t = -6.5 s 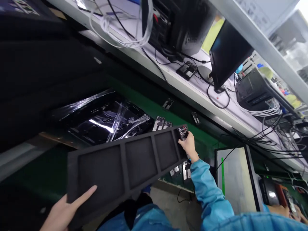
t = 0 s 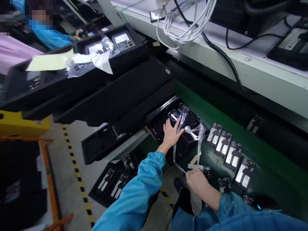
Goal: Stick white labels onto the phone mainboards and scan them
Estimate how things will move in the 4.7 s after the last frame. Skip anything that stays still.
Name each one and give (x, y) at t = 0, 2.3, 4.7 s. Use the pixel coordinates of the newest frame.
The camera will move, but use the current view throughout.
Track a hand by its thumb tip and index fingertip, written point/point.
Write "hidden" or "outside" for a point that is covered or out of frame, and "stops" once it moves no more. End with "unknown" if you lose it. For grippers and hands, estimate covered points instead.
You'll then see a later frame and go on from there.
clear plastic wrap strip: hidden (197, 156) (197, 132)
left hand: (183, 128)/(179, 118) (143, 172)/(147, 161) (170, 93)/(172, 91)

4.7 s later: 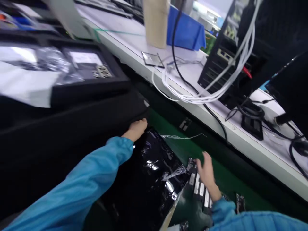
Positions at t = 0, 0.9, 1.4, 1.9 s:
glossy black plastic tray: (147, 180) (142, 183) (140, 183) (144, 187)
left hand: (140, 128)/(142, 123) (83, 171)/(89, 164) (87, 170)/(92, 171) (110, 214)/(106, 206)
right hand: (198, 161)/(201, 154) (161, 148)/(168, 146) (164, 151)/(168, 148) (166, 147)/(167, 149)

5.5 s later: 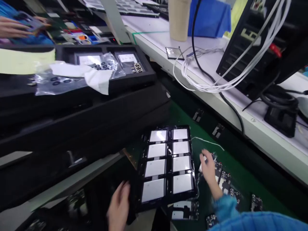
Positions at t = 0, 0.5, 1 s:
glossy black plastic tray: (167, 166) (163, 161) (163, 149)
white rectangular label piece: (182, 184) (169, 187) (190, 148)
right hand: (199, 154)/(199, 150) (194, 129)/(194, 134) (202, 148)/(199, 146)

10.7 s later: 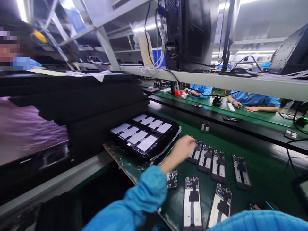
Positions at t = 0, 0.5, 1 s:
white rectangular label piece: (147, 143) (192, 162) (240, 183)

